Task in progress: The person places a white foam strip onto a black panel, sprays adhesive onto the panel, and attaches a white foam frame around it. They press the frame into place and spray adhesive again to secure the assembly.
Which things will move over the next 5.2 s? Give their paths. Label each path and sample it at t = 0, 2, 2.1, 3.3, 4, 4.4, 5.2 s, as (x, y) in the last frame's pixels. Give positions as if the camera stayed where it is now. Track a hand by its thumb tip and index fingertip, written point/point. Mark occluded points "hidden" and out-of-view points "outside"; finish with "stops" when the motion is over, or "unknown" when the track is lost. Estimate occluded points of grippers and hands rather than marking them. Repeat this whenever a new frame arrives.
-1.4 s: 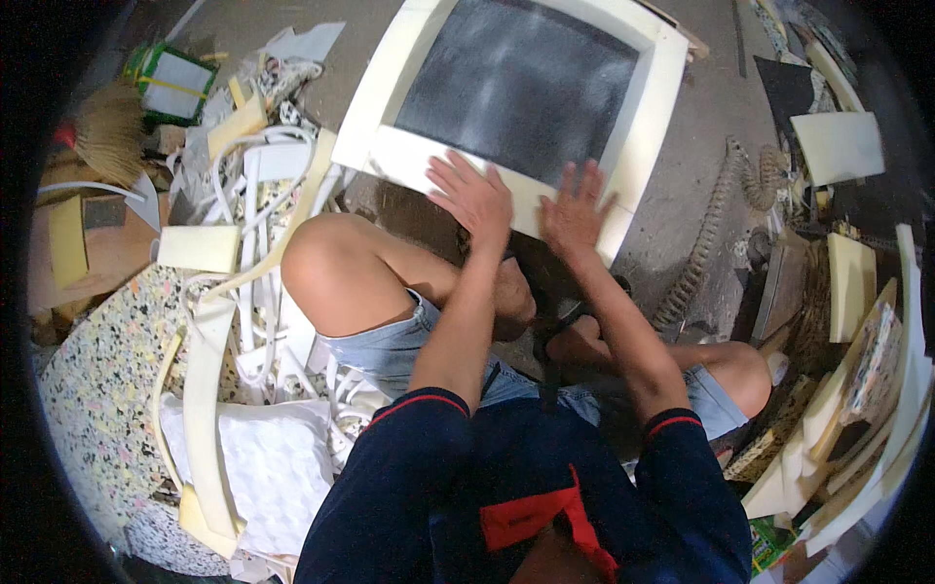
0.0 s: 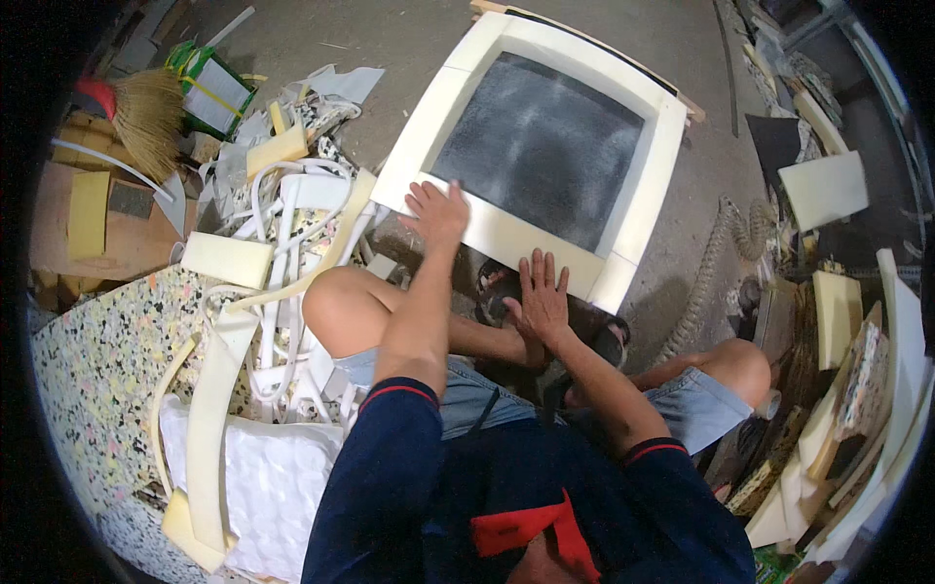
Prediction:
left hand: (457, 187)/(429, 188) (488, 38)/(475, 20) (503, 30)/(493, 11) (579, 45)/(572, 22) (625, 74)/(618, 48) (640, 90)/(634, 64) (537, 28)/(517, 8)
right hand: (513, 294)/(526, 258) (530, 16)/(545, 6) (534, 23)/(549, 12) (601, 55)/(618, 49) (658, 100)/(677, 95) (646, 123)/(668, 108) (588, 49)/(608, 37)

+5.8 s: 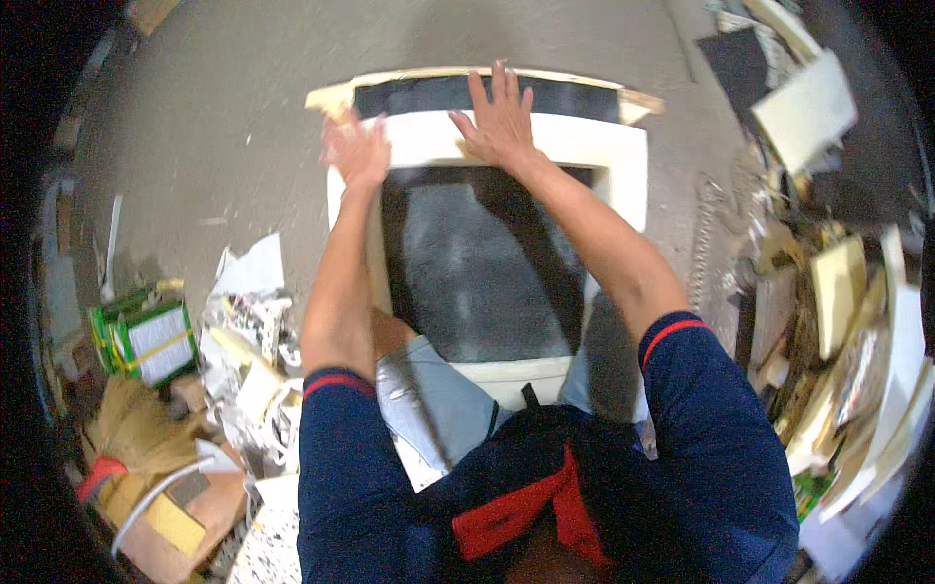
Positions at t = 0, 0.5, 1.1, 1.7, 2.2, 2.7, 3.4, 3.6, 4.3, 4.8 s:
black panel with white foam frame: (485, 255) (485, 255) (485, 255) (485, 255) (485, 255) (485, 255) (479, 242) (479, 236) (483, 247) (464, 222)
left hand: (383, 123)/(346, 106) (369, 195)/(333, 171) (353, 182)/(313, 164) (536, 353)/(502, 340) (505, 359)/(459, 357) (466, 357)/(420, 363) (405, 388)/(416, 359) (411, 378)/(423, 343) (418, 397)/(433, 357) (426, 357)/(438, 333)
right hand: (463, 113)/(483, 74) (557, 194)/(596, 155) (559, 276)/(599, 235) (570, 347)/(601, 317) (563, 356)/(598, 327) (563, 356)/(597, 328) (611, 338)/(621, 331) (613, 341)/(603, 339) (655, 375)/(662, 350) (692, 426)/(696, 427)

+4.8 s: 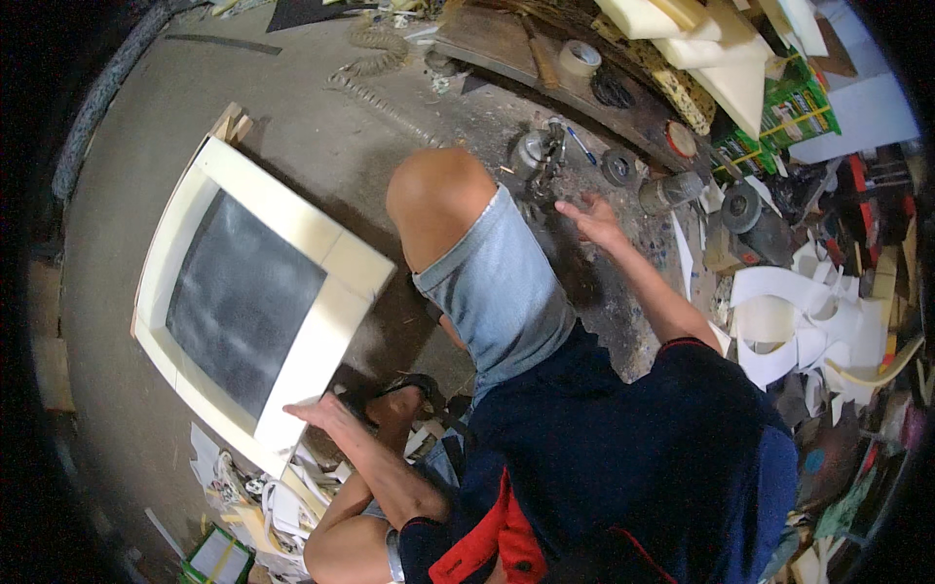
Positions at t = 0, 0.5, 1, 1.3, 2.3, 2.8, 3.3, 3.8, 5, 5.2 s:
black panel with white foam frame: (244, 299) (240, 235) (231, 246) (231, 246) (231, 246) (231, 246) (231, 246) (225, 255) (202, 268) (202, 268)
metal spray gun with coiled hose: (538, 161) (471, 145) (353, 130) (236, 205) (203, 267) (210, 238) (229, 183) (230, 178) (224, 285) (219, 285)
left hand: (281, 402)/(286, 380) (313, 270)/(336, 280) (197, 320)/(180, 319) (178, 420)/(170, 416) (277, 384)/(282, 381) (283, 384)/(294, 377) (293, 406)/(314, 382) (308, 394)/(309, 355) (293, 402)/(316, 374) (302, 396)/(322, 369)
right hand: (559, 194)/(584, 192) (548, 173)/(569, 170) (364, 131)/(361, 139) (215, 199)/(215, 199) (162, 274)/(187, 263) (166, 237)/(193, 229) (185, 172)/(206, 171) (187, 165)/(207, 168) (201, 321)/(209, 298) (191, 322)/(202, 297)

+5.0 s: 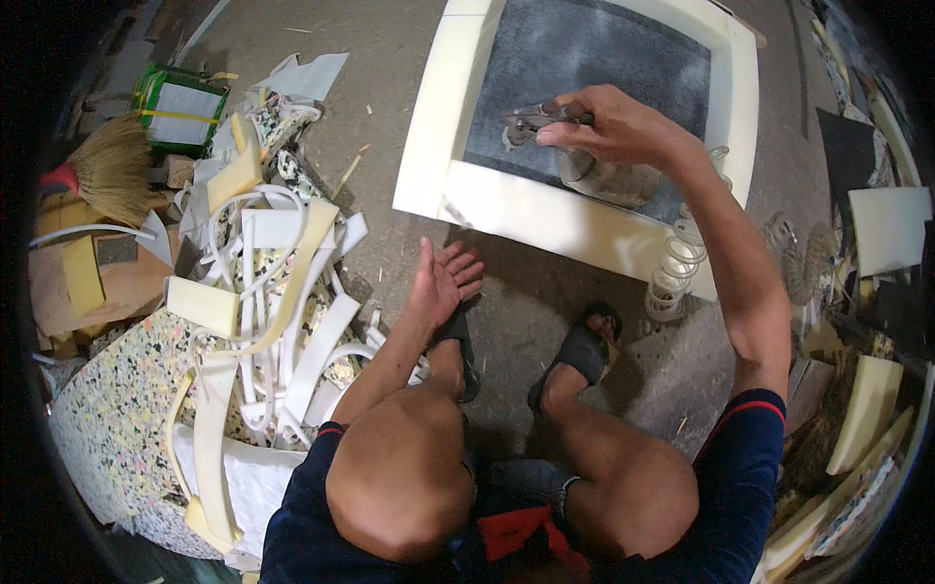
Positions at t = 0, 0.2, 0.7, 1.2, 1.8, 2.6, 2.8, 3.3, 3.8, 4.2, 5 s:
black panel with white foam frame: (592, 99) (592, 99) (592, 99) (592, 99) (596, 95) (668, 170) stops
metal spray gun with coiled hose: (581, 150) (580, 140) (589, 83) (586, 48) (714, 162) (742, 346) (753, 321) (750, 329) (770, 261) (768, 208) (769, 351)
left hand: (420, 238)/(459, 247) (432, 248)/(467, 257) (426, 256)/(462, 262) (381, 235)/(417, 236) (395, 160)/(427, 167) (483, 298)/(481, 275) (472, 317)/(469, 289) (475, 318)/(471, 290) (478, 320)/(473, 297) (470, 286)/(484, 301) (530, 291)/(561, 311)
right hand: (539, 142)/(562, 129) (535, 121)/(562, 114) (551, 44)/(582, 61) outside/(582, 25) (736, 107)/(724, 150) (791, 316)/(777, 330) (804, 296)/(789, 309) (799, 291)/(782, 316) (814, 211)/(793, 254) (808, 162)/(791, 195) (820, 323)/(799, 337)

